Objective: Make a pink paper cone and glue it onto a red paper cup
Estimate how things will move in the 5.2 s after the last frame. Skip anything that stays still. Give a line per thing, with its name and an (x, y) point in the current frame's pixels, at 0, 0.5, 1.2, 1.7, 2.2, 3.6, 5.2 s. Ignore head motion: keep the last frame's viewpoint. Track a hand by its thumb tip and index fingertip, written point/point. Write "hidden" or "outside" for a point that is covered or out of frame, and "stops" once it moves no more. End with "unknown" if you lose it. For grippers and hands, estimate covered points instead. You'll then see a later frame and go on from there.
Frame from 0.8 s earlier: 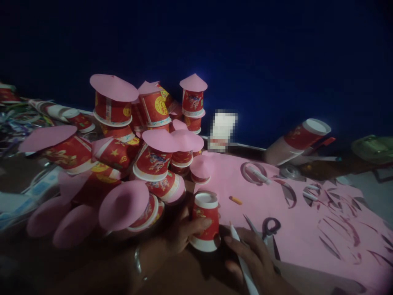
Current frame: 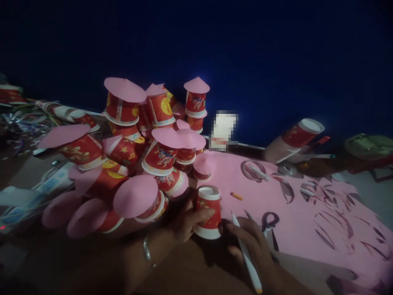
red paper cup: (208, 211) (211, 211) (218, 221) stops
white craft knife with orange end: (246, 253) (256, 289) outside outside outside outside outside
left hand: (214, 212)/(218, 193) (218, 210)/(219, 199) (229, 227)/(227, 207) (232, 231)/(230, 211) (232, 231)/(230, 212) (234, 233)/(233, 213) (231, 230)/(231, 210)
right hand: (236, 241)/(229, 224) (236, 262)/(229, 247) (229, 264)/(229, 270) (228, 261)/(228, 267) (227, 261)/(227, 266) (228, 260)/(226, 267) (230, 266)/(228, 273)

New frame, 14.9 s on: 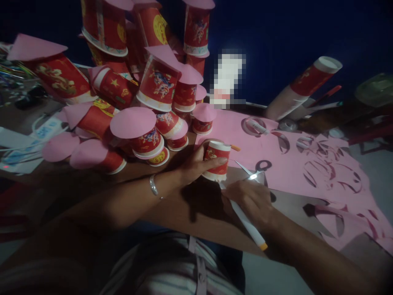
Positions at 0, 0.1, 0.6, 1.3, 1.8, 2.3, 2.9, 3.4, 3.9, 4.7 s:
left hand: (229, 160)/(223, 148) (228, 160)/(223, 148) (230, 162)/(223, 147) (219, 152)/(223, 146) (222, 156)/(225, 150) (223, 154)/(226, 148) (220, 155)/(226, 148) (222, 157)/(229, 150) (222, 157)/(229, 149) (224, 159)/(232, 152)
right hand: (223, 191)/(222, 196) (224, 190)/(223, 195) (222, 189)/(220, 192) (222, 197)/(220, 196) (220, 197)/(220, 196) (225, 193)/(225, 193) (230, 189)/(227, 193) (227, 187)/(227, 189) (226, 187)/(226, 189) (224, 187)/(224, 187)

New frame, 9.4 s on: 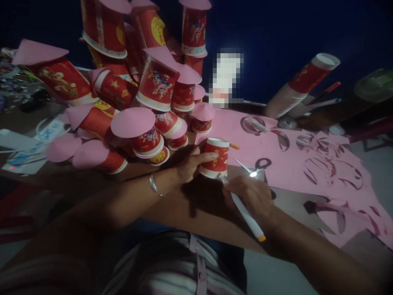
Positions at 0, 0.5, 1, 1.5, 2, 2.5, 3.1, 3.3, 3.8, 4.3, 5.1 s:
left hand: (218, 155)/(229, 147) (219, 155)/(228, 147) (217, 151)/(228, 142) (221, 155)/(228, 148) (222, 157)/(226, 148) (224, 158)/(228, 151) (226, 159)/(228, 152) (226, 159)/(228, 152) (224, 158)/(229, 152) stops
right hand: (226, 185)/(225, 188) (224, 188)/(224, 191) (222, 193)/(222, 193) (225, 191)/(224, 192) (224, 188)/(224, 189) (223, 188)/(223, 190) (222, 187)/(223, 187) (223, 186)/(223, 187) stops

